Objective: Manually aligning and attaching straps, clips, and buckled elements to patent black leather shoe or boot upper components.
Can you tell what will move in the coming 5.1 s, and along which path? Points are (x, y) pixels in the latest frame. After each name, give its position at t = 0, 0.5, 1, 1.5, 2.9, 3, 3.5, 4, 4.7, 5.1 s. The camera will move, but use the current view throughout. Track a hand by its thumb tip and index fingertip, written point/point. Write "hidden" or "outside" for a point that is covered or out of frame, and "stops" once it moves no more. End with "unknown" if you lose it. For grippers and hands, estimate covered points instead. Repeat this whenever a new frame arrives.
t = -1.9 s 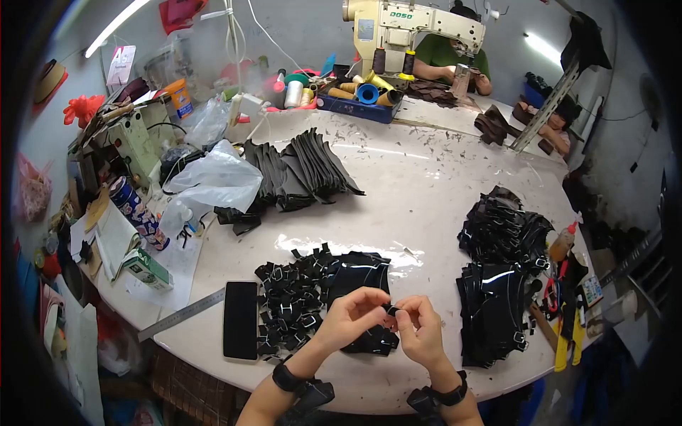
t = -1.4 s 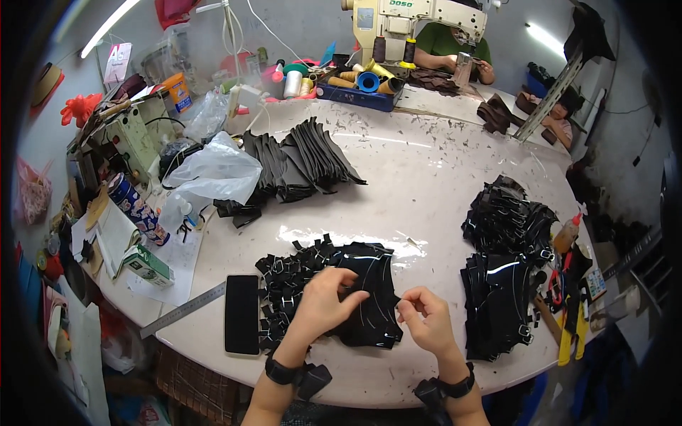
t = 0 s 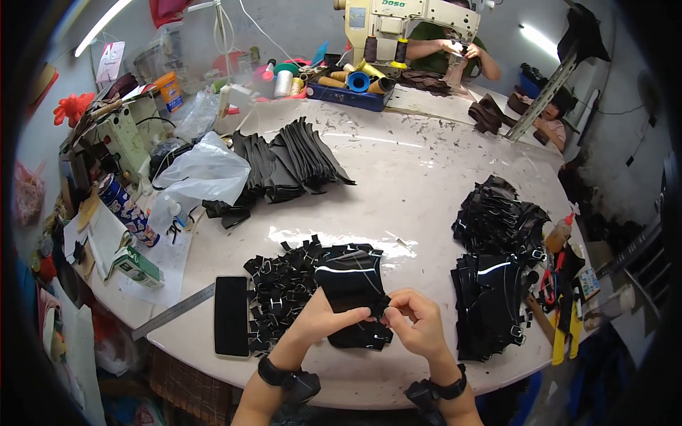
black patent leather upper piece: (352, 285) (354, 285) (350, 278) (359, 271) (360, 281) (357, 283) (356, 281) (362, 283) (496, 292) (496, 302)
small black strap with buckle: (383, 313) (381, 315) (378, 314) (387, 307) (387, 307) (385, 308) (387, 309) (397, 303) (482, 320) (526, 324)
left hand: (371, 315)/(373, 295) (372, 314)/(372, 298) (372, 310)/(370, 298) (374, 312)/(369, 301) (370, 326)/(385, 297) (374, 312)/(378, 295) (373, 304)/(373, 298) (380, 319)/(379, 308) (307, 284)/(305, 277) (307, 261)/(308, 257)
right hand: (388, 310)/(389, 309) (387, 312)/(390, 310) (383, 312)/(391, 305) (382, 307)/(390, 298) (388, 300)/(399, 292) (384, 302)/(398, 294) (390, 307)/(393, 303) (393, 295)/(397, 281) (514, 287)/(522, 281) (428, 287)/(430, 284)

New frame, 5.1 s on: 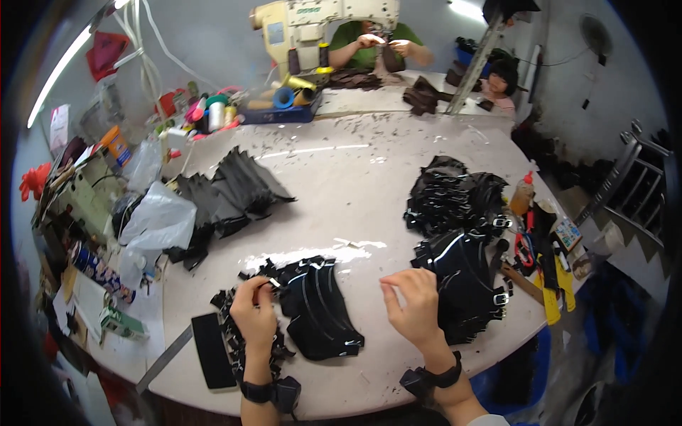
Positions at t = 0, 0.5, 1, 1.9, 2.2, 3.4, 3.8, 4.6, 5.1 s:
black patent leather upper piece: (322, 309) (322, 309) (322, 309) (322, 309) (322, 309) (318, 308) (296, 285) (302, 294) (304, 293)
small black strap with buckle: (272, 283) (291, 299) (349, 326) (352, 321) (350, 327) (357, 322) (348, 327) stops
left hand: (265, 285)/(265, 281) (284, 290)/(284, 291) (336, 330)/(341, 321) (358, 338)/(347, 299) (346, 330)/(352, 315) (309, 313)/(297, 312) (288, 293)/(283, 295) (340, 330)/(334, 305) (343, 327)/(337, 311)
right hand: (386, 286)/(387, 283) (352, 317)/(353, 314) (357, 311)/(349, 350) (365, 313)/(361, 332) (353, 326)/(357, 335) (352, 326)/(355, 329) (345, 330)/(349, 325) (353, 336)/(357, 331) (353, 330)/(359, 323)

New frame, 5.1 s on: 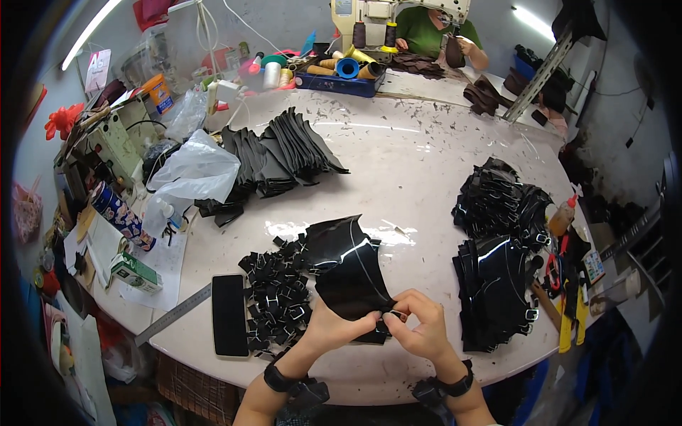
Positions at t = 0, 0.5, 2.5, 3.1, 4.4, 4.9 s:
black patent leather upper piece: (350, 272) (360, 271) (352, 279) (357, 285) (496, 277) (503, 289)
left hand: (378, 313)/(375, 295) (380, 313)/(381, 298) (377, 303)/(378, 295) (381, 312)/(381, 306) (333, 274)/(328, 257) (311, 277)/(311, 260)
right hand: (386, 318)/(393, 311) (393, 313)/(397, 303) (391, 306)/(400, 301) (398, 314)/(404, 311) (516, 284)/(523, 272) (538, 324)/(535, 320)

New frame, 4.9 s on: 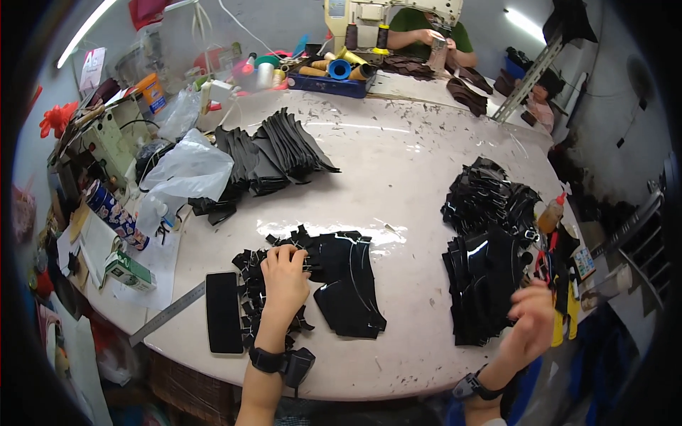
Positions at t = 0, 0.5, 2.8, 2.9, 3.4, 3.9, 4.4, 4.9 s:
small black strap with buckle: hidden hidden (371, 290) (380, 291) (376, 307) (378, 308) (375, 295) (383, 294)
left hand: (302, 274)/(302, 257) (297, 254)/(295, 253) (364, 296)/(364, 289) (371, 304)/(374, 292) (371, 307)/(374, 295) (371, 304)/(371, 300) (367, 290)/(368, 289) (347, 298)/(335, 282)

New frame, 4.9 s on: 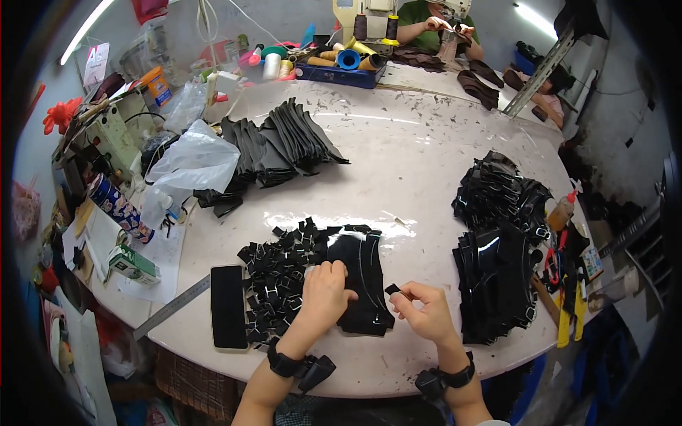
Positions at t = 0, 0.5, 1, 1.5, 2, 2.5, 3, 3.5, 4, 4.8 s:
black patent leather upper piece: (358, 279) (355, 259) (361, 270) (366, 272) (365, 263) (421, 284) (367, 281) (374, 271) (361, 268) (393, 260)
small black strap with buckle: (393, 291) (384, 315) (388, 307) (389, 310) (385, 309) (395, 294) (392, 306) (394, 304) (393, 299) hidden
left hand: (356, 293)/(344, 277) (349, 269)/(335, 258) (379, 305)/(381, 288) (382, 305)/(382, 289) (377, 306)/(378, 292) (385, 308)/(391, 300) (381, 302)/(384, 287) (380, 311)/(387, 289) (379, 293)/(376, 283) (391, 318)/(391, 294)
right hand: (394, 297)/(395, 301) (383, 320)/(388, 317) (392, 312)/(397, 309) (394, 309)/(395, 310) (390, 302)/(394, 294) (394, 296)/(396, 288) (388, 303)/(393, 290) (389, 301)/(396, 293) (394, 299)/(403, 293) (424, 285)/(424, 278)

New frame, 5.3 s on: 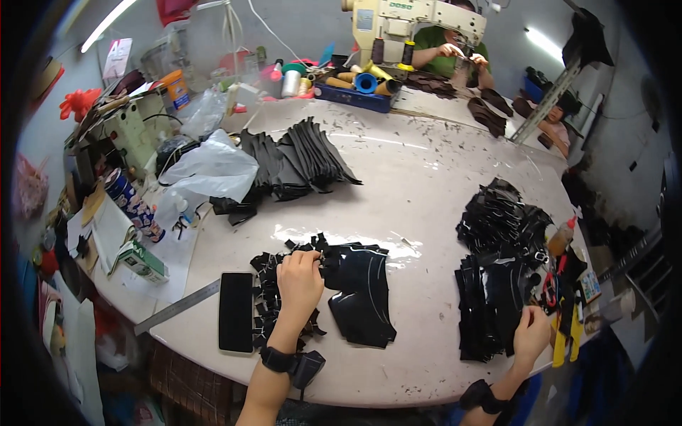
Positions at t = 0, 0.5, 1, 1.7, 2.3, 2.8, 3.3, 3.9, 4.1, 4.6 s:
black patent leather upper piece: (360, 295) (360, 295) (360, 295) (360, 295) (360, 295) (360, 295) (379, 282) (369, 271) (374, 272) (376, 268)
small black strap with buckle: hidden hidden (338, 266) (384, 317) (389, 312) (398, 307) (402, 311) (390, 318) stops
left hand: (320, 262)/(319, 257) (329, 272)/(326, 269) (331, 270)/(336, 262) (378, 312)/(388, 305) (379, 315)/(381, 306) (357, 299)/(347, 284) (362, 296)/(349, 291) (352, 282)/(341, 277) (352, 277)/(347, 269) (384, 317)/(384, 295)
right hand: (531, 308)/(532, 307) (459, 310)/(463, 306) (397, 309)/(399, 308) (388, 315)/(388, 317) (389, 316)/(393, 314) (402, 307)/(406, 310) (401, 307)/(404, 310) (391, 317)/(395, 316) (394, 316)/(397, 317) (398, 312)/(400, 311)

